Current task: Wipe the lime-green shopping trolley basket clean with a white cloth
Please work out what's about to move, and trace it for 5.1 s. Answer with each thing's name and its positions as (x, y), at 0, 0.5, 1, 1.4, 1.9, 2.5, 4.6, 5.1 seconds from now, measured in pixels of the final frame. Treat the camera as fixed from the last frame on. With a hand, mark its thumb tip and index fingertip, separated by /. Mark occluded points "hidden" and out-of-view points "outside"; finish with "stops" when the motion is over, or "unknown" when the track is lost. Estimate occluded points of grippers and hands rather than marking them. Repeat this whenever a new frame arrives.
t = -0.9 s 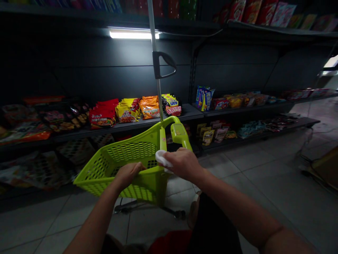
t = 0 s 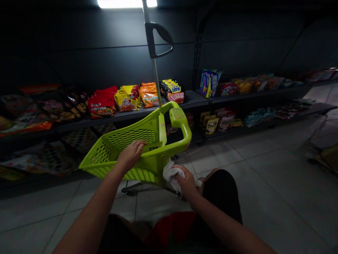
lime-green shopping trolley: (140, 147) (147, 141) (145, 141) (145, 141) (145, 146) (124, 154) (152, 140) (154, 137)
white cloth: (173, 174) (163, 175) (161, 173) (161, 180) (176, 150) (163, 121) (151, 150) (160, 169)
left hand: (143, 144)/(147, 146) (171, 139)/(173, 132) (166, 140)/(169, 133) (163, 140)/(165, 132) (163, 146)/(168, 148) (145, 169)/(151, 175) (141, 156)/(145, 166) (158, 150)/(160, 149)
right hand: (175, 174)/(172, 168) (160, 177)/(165, 166) (157, 175)/(161, 164) (159, 184)/(161, 176) (171, 153)/(172, 143) (158, 121)/(160, 123) (156, 170)/(159, 159) (149, 182)/(152, 169)

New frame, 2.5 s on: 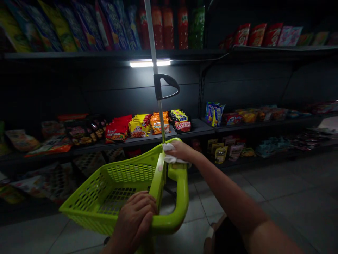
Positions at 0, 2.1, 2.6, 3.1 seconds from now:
lime-green shopping trolley: (132, 190) (160, 174) (162, 171) (159, 171)
white cloth: (172, 153) (158, 184) (165, 208) (163, 227)
left hand: (151, 211)/(157, 219) (148, 192)/(150, 204) (166, 187)/(167, 185) (165, 182)/(165, 180)
right hand: (166, 154)/(168, 154) (161, 211)/(165, 196) (151, 226)/(156, 207) (162, 228)/(160, 223)

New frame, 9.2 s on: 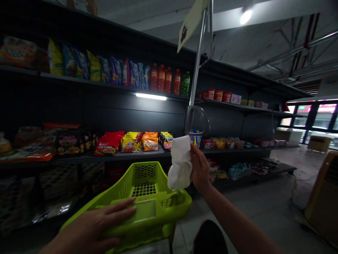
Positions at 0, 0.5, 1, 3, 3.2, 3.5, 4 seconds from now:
lime-green shopping trolley: hidden (145, 198) (148, 194) (133, 200) (131, 199) (133, 200) (147, 182)
white cloth: (180, 163) (173, 182) (167, 199) (161, 216) (147, 194) (158, 183) (151, 188)

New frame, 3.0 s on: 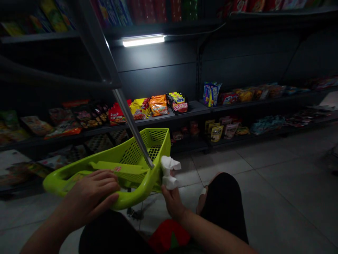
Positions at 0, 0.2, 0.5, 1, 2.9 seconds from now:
lime-green shopping trolley: (132, 164) (130, 162) (138, 161) (152, 145) (154, 141)
white cloth: (170, 171) (150, 156) (166, 145) (159, 149) hidden
left hand: (120, 191)/(118, 194) (111, 197)/(113, 198) (94, 180)/(109, 178) (119, 142)/(120, 142) (132, 140)/(127, 152)
right hand: (161, 184)/(163, 169) (155, 168)/(149, 165) (162, 145)/(163, 150) (144, 155)/(142, 147) unknown

